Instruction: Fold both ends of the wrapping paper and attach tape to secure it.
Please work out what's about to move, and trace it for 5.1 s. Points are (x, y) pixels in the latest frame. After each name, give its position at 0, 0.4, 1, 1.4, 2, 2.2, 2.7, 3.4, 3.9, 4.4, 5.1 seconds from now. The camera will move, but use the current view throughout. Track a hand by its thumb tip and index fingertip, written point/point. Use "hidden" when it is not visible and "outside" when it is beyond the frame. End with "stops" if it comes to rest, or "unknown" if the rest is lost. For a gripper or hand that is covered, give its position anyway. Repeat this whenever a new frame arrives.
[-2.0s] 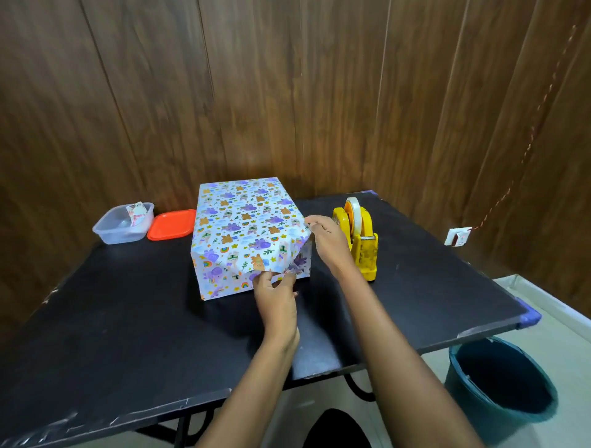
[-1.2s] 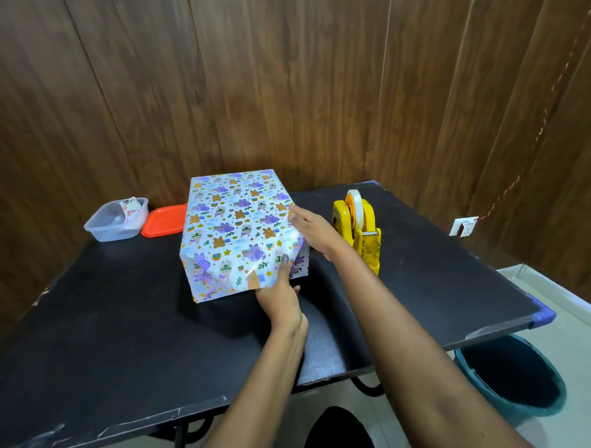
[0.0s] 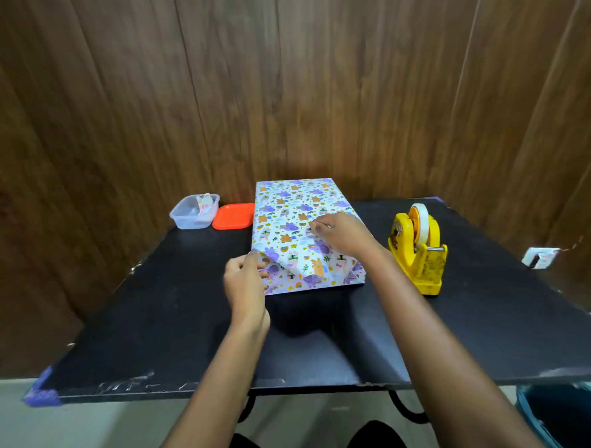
left hand: (256, 251)/(260, 257) (271, 242)/(273, 248) (268, 244)/(275, 250) (268, 242)/(274, 244) (270, 246)/(273, 244) (269, 245)/(271, 243) (274, 249)/(276, 244) (290, 257)/(293, 256) (292, 269)/(291, 274) (291, 268)/(292, 272) (286, 266)/(286, 276)
right hand: (315, 220)/(316, 233) (313, 226)/(307, 224) (276, 222)/(270, 212) (314, 237)/(302, 229) (370, 230)/(360, 245) (358, 233)/(350, 240) (342, 241)/(339, 248) (343, 252)/(341, 250) (347, 281)/(341, 279) (344, 278)/(344, 275) (331, 269)/(335, 277)

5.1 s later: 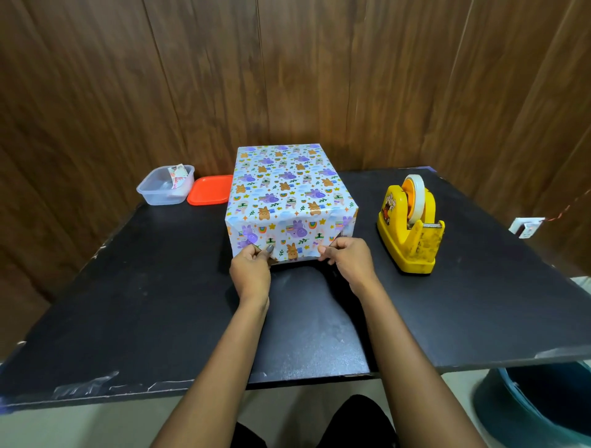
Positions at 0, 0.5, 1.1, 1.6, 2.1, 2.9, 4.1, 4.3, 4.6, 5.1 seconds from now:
piece of clear tape: hidden hidden hidden hidden hidden (426, 243) (306, 246) (308, 251) hidden hidden
left hand: (269, 247)/(269, 257) (265, 245)/(251, 251) (291, 241)/(318, 219) (292, 242)/(321, 221) (293, 244)/(321, 220) (294, 243)/(321, 218) (300, 243)/(304, 201) (298, 248)/(305, 199) (286, 243)/(303, 203) (316, 221)/(312, 206)
right hand: (318, 248)/(322, 257) (323, 239)/(323, 253) (324, 234)/(337, 241) (420, 193)/(431, 196) (414, 217)/(434, 215) (423, 239)/(421, 255) (308, 241)/(321, 250) (310, 246)/(325, 248) (321, 255)/(324, 257) (420, 209)/(432, 217)

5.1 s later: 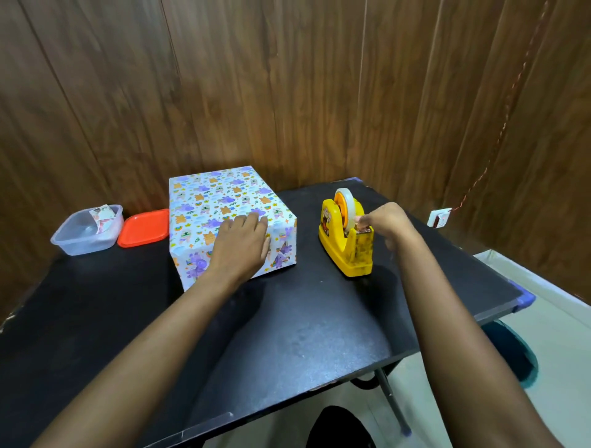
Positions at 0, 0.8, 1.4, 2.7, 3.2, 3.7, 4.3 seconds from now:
piece of clear tape: hidden (360, 233) (361, 231) (285, 254) (277, 252) (280, 252) hidden
left hand: (262, 243)/(255, 229) (269, 230)/(262, 214) (265, 234)/(261, 215) (268, 262)/(256, 223) (266, 258)/(257, 223) (265, 252)/(258, 228) (273, 231)/(269, 224)
right hand: (352, 218)/(363, 222) (362, 235)/(365, 239) (364, 229)/(361, 244) (290, 254)/(293, 260) (284, 246)/(285, 253) (275, 255)/(292, 247) (351, 207)/(362, 206)

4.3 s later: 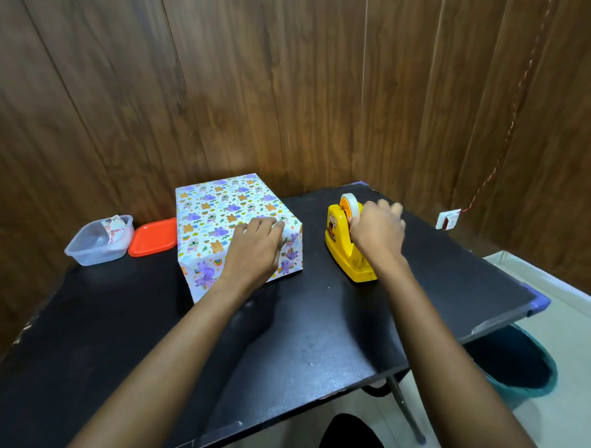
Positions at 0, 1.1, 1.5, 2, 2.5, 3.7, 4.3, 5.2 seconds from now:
box wrapped in bunny-print paper: (235, 232) (235, 232) (235, 232) (235, 232) (235, 232) (235, 232) (235, 232) (262, 234)
piece of clear tape: hidden (366, 238) (367, 255) (208, 278) (208, 274) (214, 276) (212, 280) hidden
left hand: (279, 238)/(275, 231) (241, 255)/(236, 240) (212, 277)/(200, 246) (202, 270)/(205, 244) (197, 268)/(205, 240) (198, 272)/(206, 244) (201, 268)/(207, 242) (203, 244)/(219, 244)
right hand: (356, 213)/(367, 211) (367, 238)/(367, 251) (365, 253)/(363, 263) (208, 277)/(207, 284) (211, 273)/(208, 281) (214, 270)/(236, 271) (213, 272)/(231, 277) (298, 222)/(302, 230)

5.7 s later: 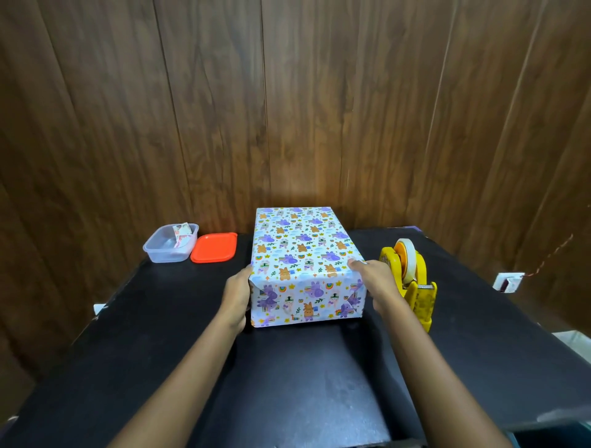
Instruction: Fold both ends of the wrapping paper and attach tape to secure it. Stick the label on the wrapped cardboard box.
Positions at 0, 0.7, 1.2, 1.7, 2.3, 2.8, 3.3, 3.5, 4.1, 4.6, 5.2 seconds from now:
box wrapped in bunny-print paper: (304, 263) (323, 263) stops
pink-bordered white label: (182, 236) (182, 236) (182, 236) (175, 235) (173, 226) (177, 232) (182, 239) (209, 243) (247, 252) (266, 229) (306, 206)
white label backing paper: hidden hidden hidden hidden hidden hidden (181, 249) (169, 309) (172, 338) hidden hidden
left hand: (258, 266)/(271, 269) (168, 221)/(177, 219) (162, 227)/(169, 226) (162, 232)/(168, 229) (171, 221)/(176, 214) (173, 221)/(176, 209) (179, 247)/(183, 242) (160, 293)/(170, 292) (243, 241)/(241, 247) (256, 216)/(258, 225) (297, 212)/(294, 207)
right hand: (349, 260)/(352, 267) (239, 221)/(230, 223) (189, 226)/(187, 228) (187, 221)/(179, 227) (185, 211)/(176, 215) (182, 217)/(181, 215) (193, 234)/(195, 232) (209, 238)/(209, 234) (241, 256)/(244, 242) (276, 239)/(285, 240) (320, 217)/(322, 212)

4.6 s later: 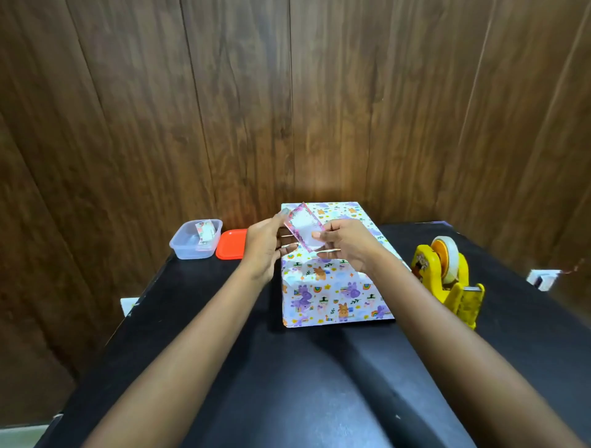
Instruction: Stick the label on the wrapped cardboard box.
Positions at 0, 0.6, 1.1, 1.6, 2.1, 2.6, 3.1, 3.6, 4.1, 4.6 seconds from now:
pink-bordered white label: (306, 227) (340, 201) (343, 204) stops
left hand: (291, 213)/(294, 222) (327, 207)/(325, 203) (328, 201)/(334, 198) (335, 200)/(332, 199) (334, 207)/(343, 205) (332, 208)/(328, 199) (334, 209)/(330, 200) (330, 211)/(330, 205) (316, 203)/(316, 211) (221, 226)/(228, 227)
right hand: (311, 237)/(322, 238) (352, 213)/(355, 208) (361, 208)/(359, 206) (361, 207)/(356, 208) (344, 209)/(344, 209) (341, 219)/(357, 210) (343, 216)/(354, 212) (348, 216)/(353, 213) (361, 210)/(356, 220) (252, 225)/(250, 227)

